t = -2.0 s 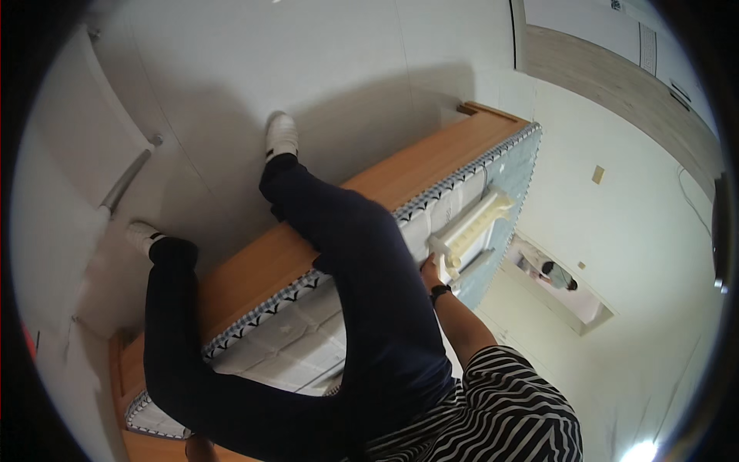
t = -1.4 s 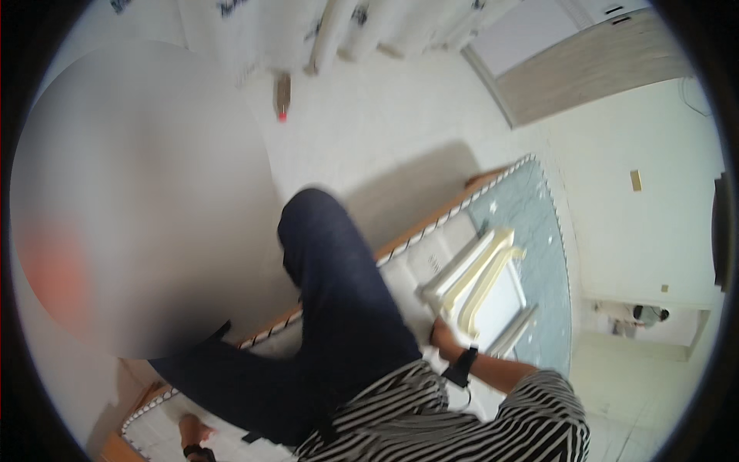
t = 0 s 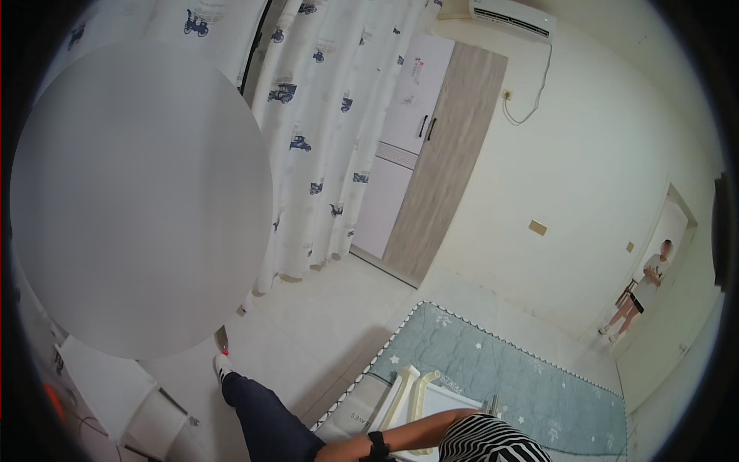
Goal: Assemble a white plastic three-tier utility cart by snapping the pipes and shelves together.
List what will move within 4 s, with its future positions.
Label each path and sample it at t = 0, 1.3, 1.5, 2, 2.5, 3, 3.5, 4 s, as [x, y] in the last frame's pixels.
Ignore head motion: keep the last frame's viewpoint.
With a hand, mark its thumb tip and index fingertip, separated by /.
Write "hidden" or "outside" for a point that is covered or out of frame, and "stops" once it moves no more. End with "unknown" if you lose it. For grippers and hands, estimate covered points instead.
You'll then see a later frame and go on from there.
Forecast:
white plastic utility cart: [113, 390] [157, 377] [155, 378] [138, 387] [137, 386] [158, 377] [156, 375] [162, 387]
left hand: outside [202, 422]/[207, 422] [206, 418]/[201, 420] [166, 439]/[158, 442] [173, 430]/[179, 434] [129, 431]/[123, 433] [120, 430]/[114, 426] [129, 447]/[122, 443]
right hand: outside [223, 389]/[228, 397] [222, 394]/[223, 399] [234, 398]/[235, 402] [231, 394]/[233, 398] [227, 384]/[231, 389] [224, 387]/[231, 380] [343, 394]/[341, 392]

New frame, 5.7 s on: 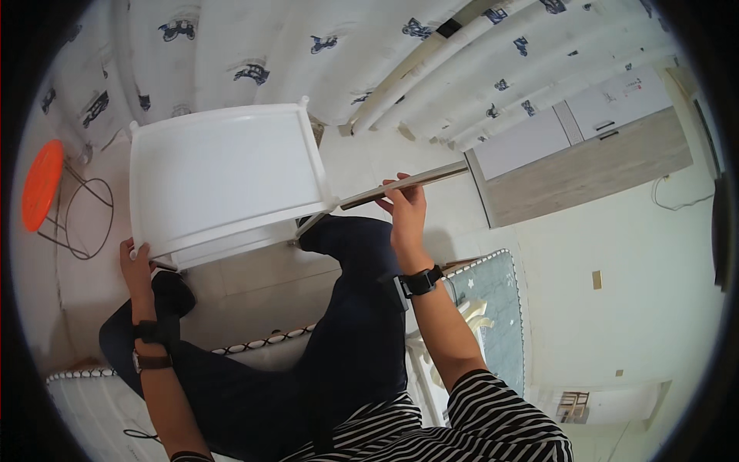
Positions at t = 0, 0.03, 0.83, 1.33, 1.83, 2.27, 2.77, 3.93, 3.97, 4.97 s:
shiny metal pipe: [404, 185] [401, 184] [379, 169] stops
shiny metal pipe: hidden hidden hidden hidden hidden hidden hidden [471, 391] [474, 393] [463, 299]
left hand: [142, 246]/[136, 243] [143, 245]/[137, 242] [144, 245]/[138, 240] [144, 244]/[136, 240] [143, 244]/[136, 240] [143, 244]/[136, 239] [142, 242]/[134, 238] [131, 236]/[122, 230] [131, 236]/[123, 230] [121, 243]/[107, 238]
right hand: [389, 188]/[395, 176] [389, 187]/[396, 175] [387, 157]/[389, 151] [379, 163]/[383, 158] [378, 166]/[381, 161] [375, 160]/[379, 157] [373, 163]/[376, 160] [465, 388]/[472, 392] [464, 389]/[471, 392] [462, 306]/[462, 299]

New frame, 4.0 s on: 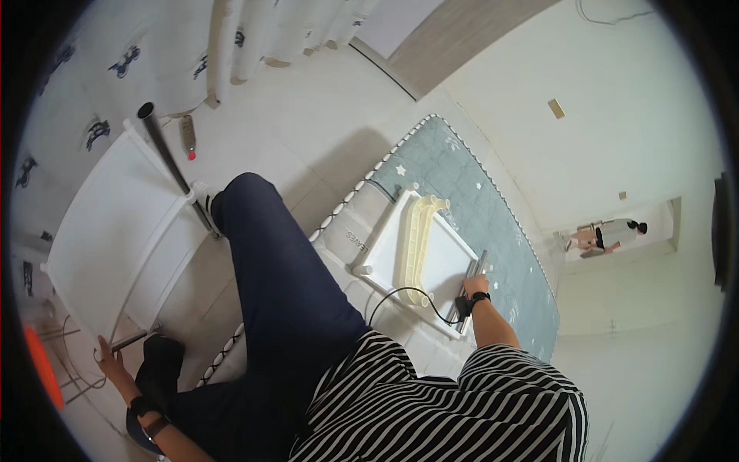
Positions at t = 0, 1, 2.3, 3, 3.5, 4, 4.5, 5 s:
white plastic utility cart: [118, 237] [104, 247] stops
shiny metal pipe: [476, 280] [362, 221] [118, 426] [121, 428] [94, 439] hidden hidden [52, 366]
left hand: [99, 340]/[95, 339] [93, 354]/[86, 358] [141, 367]/[129, 366] [133, 364]/[121, 367] [112, 393]/[104, 397] [82, 369]/[70, 369] [83, 360]/[73, 361] [89, 361]/[78, 361]
right hand: [463, 280]/[473, 279] [341, 232]/[345, 220] [180, 311]/[187, 312] [184, 308]/[186, 310] [185, 308]/[189, 310] [183, 312]/[188, 313] [181, 316]/[187, 318] [181, 318]/[188, 320]

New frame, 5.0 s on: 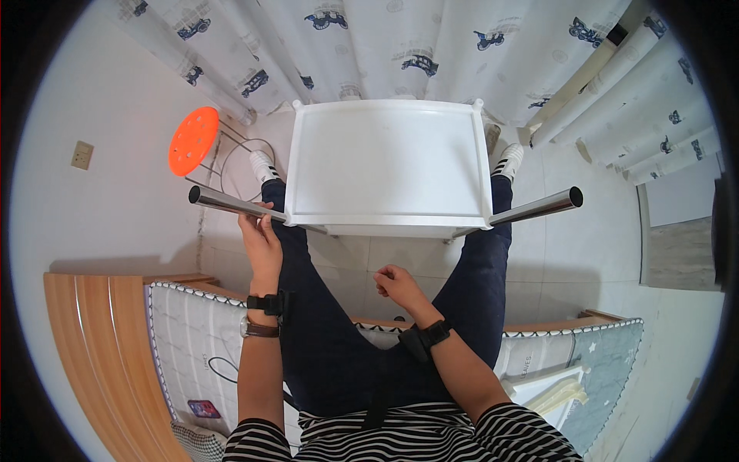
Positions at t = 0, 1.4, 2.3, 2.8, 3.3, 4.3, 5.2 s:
white plastic utility cart: [388, 164] [315, 184] [385, 181] stops
shiny metal pipe: hidden [523, 453] [519, 297] [444, 326] [443, 333] stops
left hand: [267, 216]/[255, 203] [282, 208]/[280, 205] [281, 276]/[297, 271] [280, 303]/[315, 285] [286, 311]/[326, 294] [268, 327]/[320, 302] [279, 325]/[330, 307]
right hand: [376, 275]/[377, 280] [516, 451]/[513, 454] [480, 331]/[476, 313] [418, 349]/[408, 323] [413, 354]/[407, 331] [422, 358]/[412, 333] [427, 356]/[416, 332]

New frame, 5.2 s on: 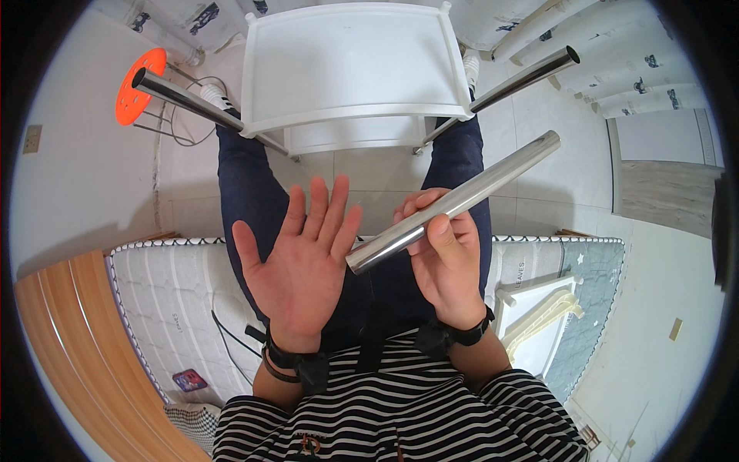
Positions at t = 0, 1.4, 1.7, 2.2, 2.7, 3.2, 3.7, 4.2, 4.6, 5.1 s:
white plastic utility cart: [353, 67] [353, 67] [353, 67] [353, 67] [352, 63] [361, 59] [336, 59] [363, 77] [361, 85] [361, 86]
shiny metal pipe: [523, 81] [523, 81] [523, 81] [523, 81] [523, 81] [477, 127] [372, 136] [252, 174] [224, 168] [227, 171]
shiny metal pipe: [187, 102] [187, 102] [187, 102] [187, 102] [187, 102] [191, 28] [167, 10] outside outside outside
shiny metal pipe: [454, 202] [450, 206] [447, 203] [510, 205] [554, 215] [548, 223] [522, 204] [544, 196] [525, 162] [512, 154]
left hand: [242, 224]/[305, 185] [253, 217]/[300, 185] [254, 213]/[301, 183] [334, 129]/[345, 139] [324, 108]/[327, 111] [298, 88]/[306, 94] [334, 132]/[294, 117] [306, 139]/[287, 108] [288, 132]/[284, 118] [290, 133]/[286, 120]
right hand: [441, 227]/[418, 205] [424, 245]/[407, 216] [430, 238]/[406, 209] [484, 216]/[476, 193] [525, 215]/[532, 201] [516, 224]/[523, 214] [488, 210]/[497, 196] [508, 196]/[531, 178] [488, 163]/[498, 150] [487, 156]/[500, 141]

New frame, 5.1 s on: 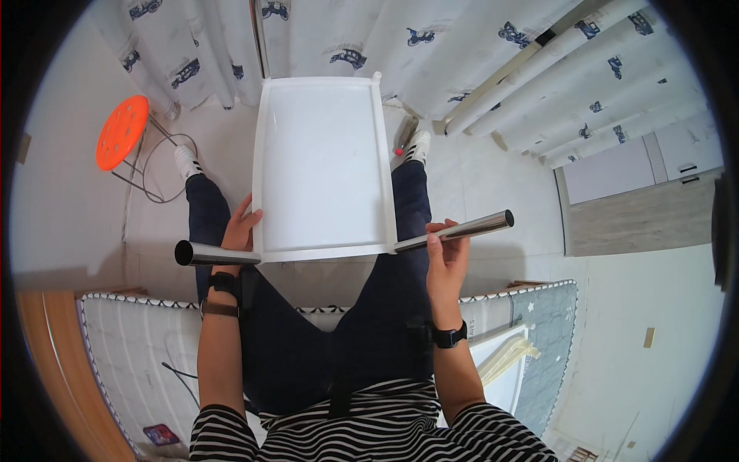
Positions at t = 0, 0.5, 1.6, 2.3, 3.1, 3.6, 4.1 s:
white plastic utility cart: [323, 169] [324, 171] [328, 171] [328, 171] [322, 171] [318, 173] [294, 160]
shiny metal pipe: [217, 255] [217, 255] [217, 255] [217, 255] [217, 255] [217, 259] [186, 229]
shiny metal pipe: [454, 232] [441, 240] [434, 235] [422, 242] [446, 238] [443, 255] [387, 258]
left hand: [259, 211]/[255, 196] [260, 211]/[255, 197] [166, 384]/[163, 388] [193, 434]/[198, 439] [212, 280]/[202, 261] [255, 266]/[251, 250] [221, 241]/[223, 231]
right hand: [431, 236]/[443, 222] [420, 242]/[425, 234] [423, 235]/[428, 225] [425, 230]/[433, 215] [418, 242]/[423, 236] [407, 258]/[411, 255] [471, 303]/[483, 289]

